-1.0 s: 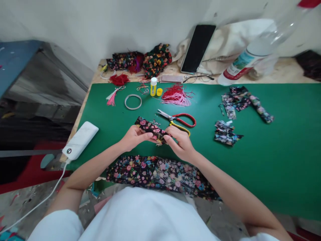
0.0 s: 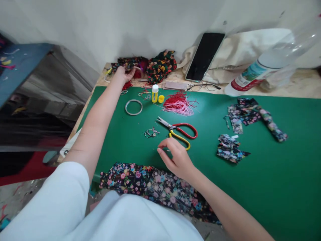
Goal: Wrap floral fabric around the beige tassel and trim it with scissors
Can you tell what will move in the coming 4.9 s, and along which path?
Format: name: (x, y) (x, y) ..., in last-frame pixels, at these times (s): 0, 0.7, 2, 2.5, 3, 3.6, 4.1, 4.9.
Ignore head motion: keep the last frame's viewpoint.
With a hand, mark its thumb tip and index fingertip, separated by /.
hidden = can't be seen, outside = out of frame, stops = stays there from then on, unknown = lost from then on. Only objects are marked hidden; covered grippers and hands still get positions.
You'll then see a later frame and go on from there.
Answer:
red and yellow handled scissors: (175, 129) (175, 129) (173, 131) (108, 113) (115, 117) (116, 119) (109, 131) (108, 129)
left hand: (127, 64)/(132, 60) (125, 64)/(128, 64) (146, 135)/(149, 132) (106, 103)/(113, 107) (115, 111)/(118, 114) (116, 112)/(122, 113) (119, 123)/(115, 125) (120, 122)/(121, 119)
right hand: (160, 148)/(160, 150) (157, 150)/(156, 151) (178, 141)/(178, 132) (128, 167)/(127, 151) (160, 138)/(167, 124) (148, 154)/(150, 137) (206, 138)/(214, 125) (186, 138)/(191, 124)

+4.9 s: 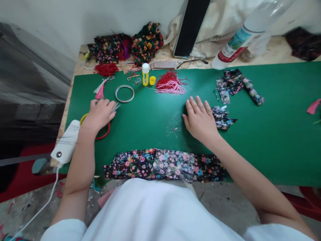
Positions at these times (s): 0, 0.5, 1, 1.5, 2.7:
red and yellow handled scissors: (103, 120) (101, 110) (102, 115) (99, 112) (92, 112)
left hand: (114, 111)/(114, 108) (119, 112)/(124, 106) (135, 114)/(138, 110) (124, 111)/(121, 106) (113, 91)/(110, 87)
right hand: (184, 115)/(187, 101) (170, 89)/(169, 91) (168, 92)/(168, 93) stops

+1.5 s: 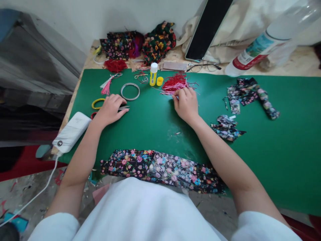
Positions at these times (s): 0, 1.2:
left hand: (127, 109)/(125, 104) (119, 88)/(117, 84)

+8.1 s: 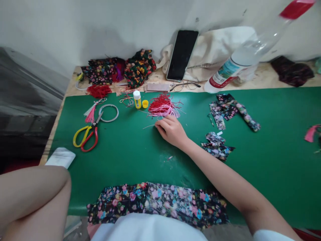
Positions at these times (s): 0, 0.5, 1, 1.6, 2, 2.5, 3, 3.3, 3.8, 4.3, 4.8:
thin pale pink threads: (149, 126) (149, 126) (153, 120) (157, 124) (156, 125) (159, 131) (159, 133) (159, 130) (157, 127) (153, 127) (154, 129)
right hand: (156, 125)/(156, 127) (156, 126)/(155, 127) (161, 121)/(159, 123) (158, 128)/(160, 132) (156, 130)/(159, 134) (161, 125)/(162, 126) (161, 123)/(163, 125) (163, 122)/(163, 124) (159, 125)/(160, 127) (158, 128)/(158, 130) (157, 128)/(158, 130)

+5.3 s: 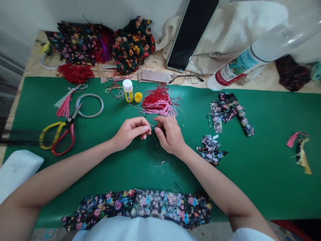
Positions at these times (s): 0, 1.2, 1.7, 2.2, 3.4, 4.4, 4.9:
thin pale pink threads: (152, 134) (152, 131) (153, 133) (153, 134) (154, 134) (152, 138) (152, 140)
left hand: (151, 126)/(148, 130) (147, 122)/(146, 125) (154, 128)/(152, 131) (154, 131)/(151, 133) (155, 132)/(153, 134) (155, 134)/(150, 133) (155, 137)/(151, 137)
right hand: (155, 128)/(153, 121) (156, 128)/(155, 130) (153, 129)/(154, 130) (153, 130)/(155, 131) (155, 129)/(154, 130) (152, 133)/(152, 127) (151, 136)/(150, 130)

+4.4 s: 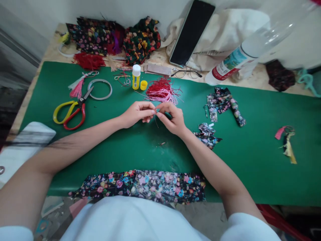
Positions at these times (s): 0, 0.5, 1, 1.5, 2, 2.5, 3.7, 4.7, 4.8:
thin pale pink threads: (155, 118) (156, 121) (156, 120) (154, 118) (149, 115) (144, 121) (149, 123) (152, 126) (152, 126)
left hand: (158, 114)/(154, 114) (158, 116)/(154, 118) (161, 115)/(155, 117) (159, 116)/(157, 117) (151, 97)/(148, 100) (149, 100)/(148, 103) (151, 103)/(149, 104) (158, 112)/(155, 115) (160, 114)/(156, 117)
right hand: (156, 113)/(156, 109) (155, 116)/(154, 113) (156, 113)/(157, 114) (153, 120)/(152, 116) (150, 121)/(155, 128) (143, 128)/(149, 130) (160, 105)/(159, 105) (160, 105)/(160, 110) (160, 105)/(160, 110)

